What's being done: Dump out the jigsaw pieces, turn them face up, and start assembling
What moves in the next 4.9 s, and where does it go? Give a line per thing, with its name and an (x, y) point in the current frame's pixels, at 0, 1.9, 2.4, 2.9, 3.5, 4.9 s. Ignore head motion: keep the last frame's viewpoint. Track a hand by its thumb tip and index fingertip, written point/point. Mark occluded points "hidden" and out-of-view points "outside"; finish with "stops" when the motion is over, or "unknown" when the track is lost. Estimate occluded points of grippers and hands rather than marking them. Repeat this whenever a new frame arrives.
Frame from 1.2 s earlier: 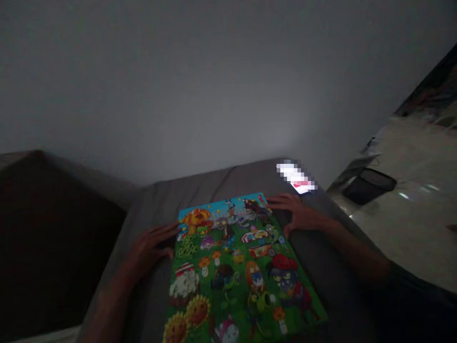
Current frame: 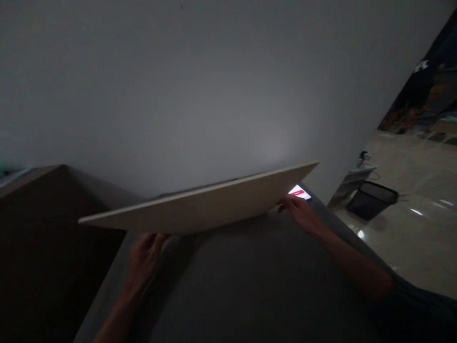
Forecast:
colorful cartoon puzzle board: (211, 207) (242, 259) (239, 284) stops
bunch of jigsaw pieces: hidden (226, 198) (227, 215) (226, 214) (225, 208) (227, 208)
right hand: (280, 198)/(274, 206) (276, 200)/(272, 201) (266, 221)/(261, 209) (261, 237)/(255, 209) (258, 218)/(251, 206) (259, 219)/(246, 211)

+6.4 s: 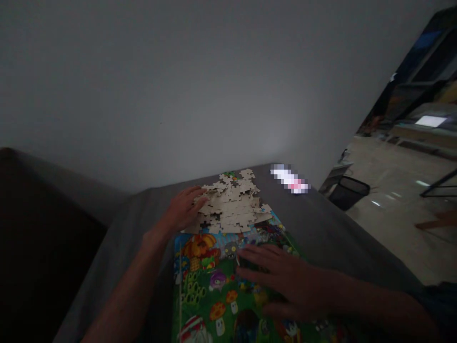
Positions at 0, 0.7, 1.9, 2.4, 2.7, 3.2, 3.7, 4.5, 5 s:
colorful cartoon puzzle board: (244, 297) (243, 286) stops
bunch of jigsaw pieces: (230, 205) (224, 206) (226, 208) (224, 207) (225, 205) (224, 204) (224, 205) (222, 203) (222, 198)
left hand: (207, 197)/(208, 192) (217, 236)/(211, 201) (215, 209)/(213, 197) (221, 221)/(215, 202) (220, 218)/(216, 203) (218, 217)/(215, 204) (225, 229)/(218, 202) (218, 214)/(211, 194) (212, 202)/(212, 190)
right hand: (265, 307)/(238, 267) (229, 189)/(226, 169) (231, 234)/(220, 193) (227, 229)/(222, 199) (231, 224)/(224, 201) (230, 223)/(224, 200) (230, 218)/(224, 202) (227, 214)/(228, 185) (236, 191)/(229, 185)

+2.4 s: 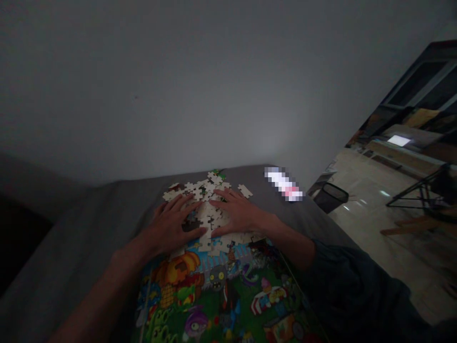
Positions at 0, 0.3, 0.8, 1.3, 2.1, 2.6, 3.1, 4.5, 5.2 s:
bunch of jigsaw pieces: (211, 212) (211, 209) (211, 208) (211, 209) (209, 206) (208, 201) (210, 204) (207, 210) (210, 208)
left hand: (205, 229)/(200, 204) (204, 224)/(201, 205) (202, 223)/(199, 207) (209, 239)/(204, 205) (202, 220)/(196, 195) (196, 206)/(197, 190) (177, 198)/(170, 177) (183, 241)/(195, 202) (225, 252)/(227, 226)
right hand: (211, 239)/(208, 202) (216, 234)/(210, 204) (216, 232)/(211, 203) (216, 225)/(211, 205) (213, 220)/(217, 186) (226, 194)/(218, 186) (227, 196)/(228, 183) (238, 242)/(215, 205) (260, 245)/(229, 200)

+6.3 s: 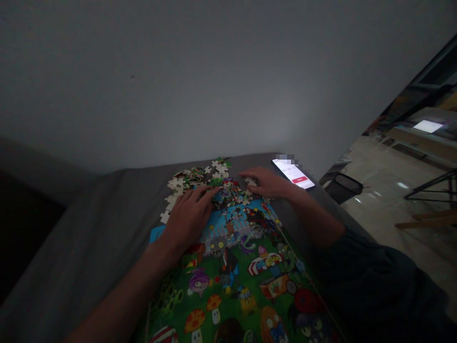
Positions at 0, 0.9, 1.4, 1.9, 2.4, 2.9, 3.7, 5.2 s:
colorful cartoon puzzle board: (227, 282) (222, 290) (222, 297) stops
bunch of jigsaw pieces: (214, 187) (200, 192) (203, 188) (199, 194) (208, 192) (207, 193) (205, 198) (205, 200)
left hand: (211, 204)/(219, 190) (258, 307)/(260, 240) (262, 291)/(266, 241) (259, 284)/(262, 252) (264, 292)/(263, 249) (266, 296)/(268, 245) (254, 283)/(256, 255) (260, 283)/(266, 249)
right hand: (246, 190)/(235, 176) (220, 205)/(209, 181) (173, 220)/(171, 186) (192, 190)/(178, 181) (212, 165)/(212, 156) (219, 169)/(213, 163) (177, 186)/(180, 169) (175, 198)/(173, 181)

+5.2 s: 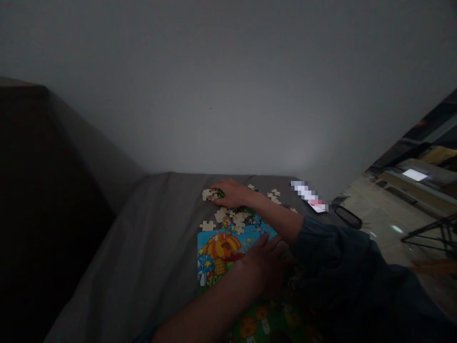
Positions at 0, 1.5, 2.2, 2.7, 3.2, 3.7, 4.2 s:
left hand: (297, 292)/(297, 262) (309, 303)/(300, 256) (310, 299)/(300, 255) unknown
right hand: (212, 203)/(208, 188) (267, 200)/(266, 186) (251, 201)/(246, 192) (247, 223)/(248, 191) (243, 209)/(235, 198) (255, 201)/(249, 191) (250, 228)/(254, 202)

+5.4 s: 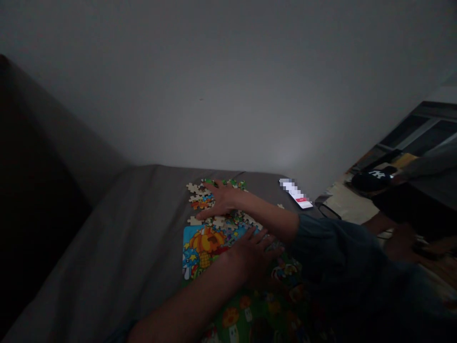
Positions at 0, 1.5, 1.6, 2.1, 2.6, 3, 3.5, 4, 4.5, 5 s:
right hand: (196, 220)/(203, 182) (203, 201)/(200, 179) (193, 210)/(186, 184) (222, 213)/(214, 194) (225, 213)/(215, 191) (229, 193)/(218, 190) (237, 202)/(227, 188) (231, 230)/(223, 193) (238, 199)/(229, 188) (241, 188)/(236, 184)

